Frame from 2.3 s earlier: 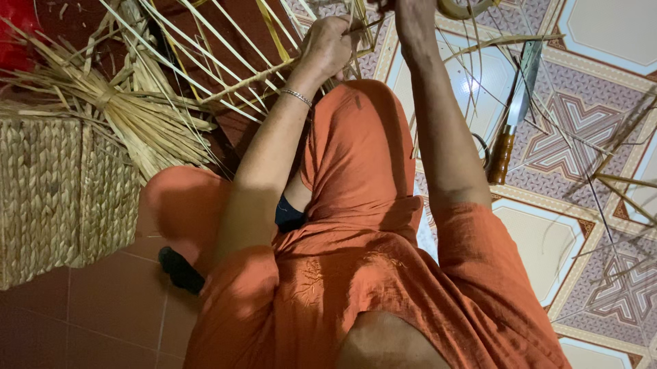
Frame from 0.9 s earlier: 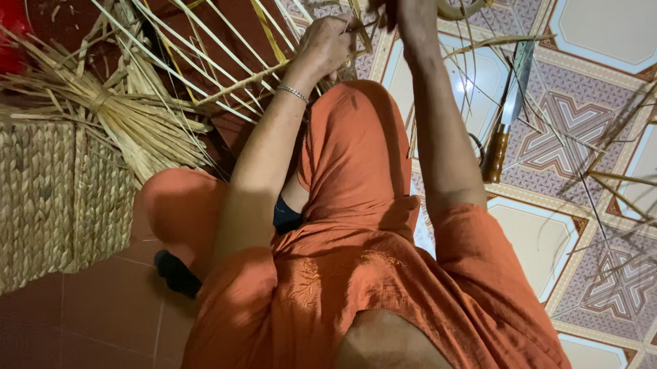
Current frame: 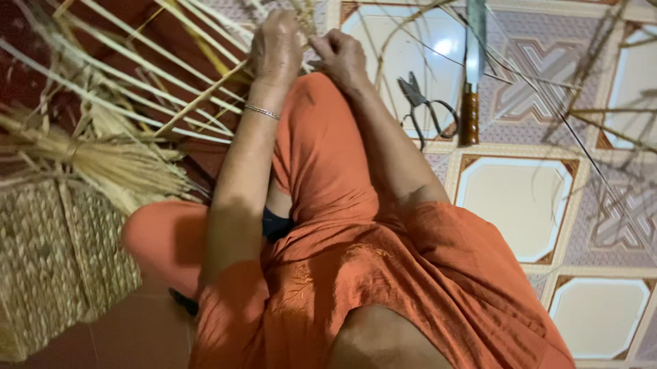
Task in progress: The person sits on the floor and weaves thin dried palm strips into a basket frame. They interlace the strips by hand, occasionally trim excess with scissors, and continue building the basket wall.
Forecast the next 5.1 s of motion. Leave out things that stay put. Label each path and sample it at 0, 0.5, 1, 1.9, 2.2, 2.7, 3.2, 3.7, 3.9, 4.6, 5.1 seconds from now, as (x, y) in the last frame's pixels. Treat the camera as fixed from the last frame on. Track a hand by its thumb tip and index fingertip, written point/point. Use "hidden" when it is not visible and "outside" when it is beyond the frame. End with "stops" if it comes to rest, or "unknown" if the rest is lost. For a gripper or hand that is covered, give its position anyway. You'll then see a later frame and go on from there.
basket frame with white ribs: (195, 67) (193, 61) (192, 51) (196, 60) stops
thin dried palm strip: (308, 31) (428, 43) (407, 49) (323, 54) (320, 51) (323, 48) (301, 21) (303, 12) (307, 23) (307, 36) (304, 36)
left hand: (290, 29)/(294, 21) (290, 23)/(291, 22) (309, 13)/(307, 4) unknown
right hand: (311, 39)/(322, 51) (425, 60)/(436, 53) (403, 56)/(408, 54) (329, 58)/(331, 54) (326, 58)/(330, 61) (327, 52)/(330, 58) outside outside (313, 28)/(313, 28) (307, 41)/(310, 42) (307, 43)/(310, 47)

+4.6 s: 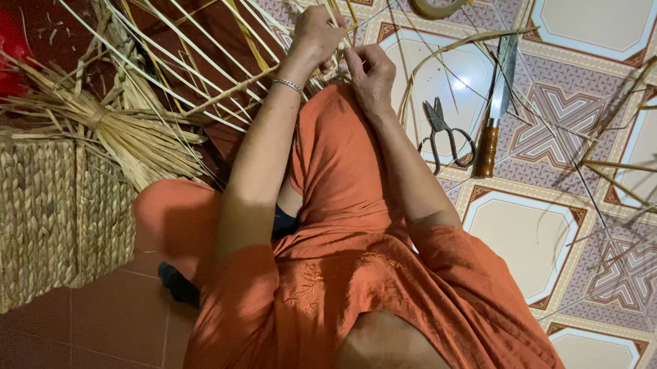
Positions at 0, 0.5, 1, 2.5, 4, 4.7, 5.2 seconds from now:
thin dried palm strip: (348, 46) (347, 45) (370, 44) (361, 23) (355, 11) (355, 6) (352, 11)
left hand: (340, 29)/(342, 28) (344, 27)/(340, 17) (334, 43)/(341, 13) (350, 29)/(343, 8) (347, 34)/(351, 25) (353, 22)/(348, 27) (350, 21)/(349, 30)
right hand: (348, 51)/(351, 52) (349, 52)/(351, 56) (366, 36)/(366, 14) (370, 17)/(364, 25) (366, 5)/(369, 6) outside (355, 2)/(359, 1)

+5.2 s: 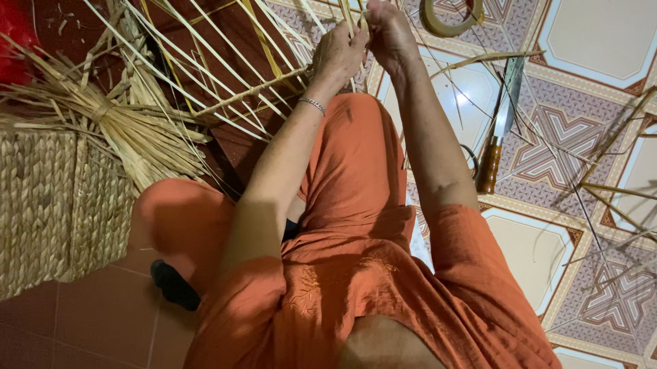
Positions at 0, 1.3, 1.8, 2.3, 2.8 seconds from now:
basket frame with white ribs: (257, 54) (257, 57) (260, 52) (265, 51) (251, 67)
thin dried palm strip: (365, 23) (374, 45) (377, 47) (374, 62) (363, 71)
left hand: (363, 32)/(360, 41) (362, 32)/(352, 31) (367, 39)/(358, 32) (368, 38)/(358, 38) (352, 42)/outside
right hand: (369, 14)/(372, 13) (376, 44)/(374, 56) (382, 49)/(380, 61) (375, 65)/(377, 79) (376, 70)/(369, 83)

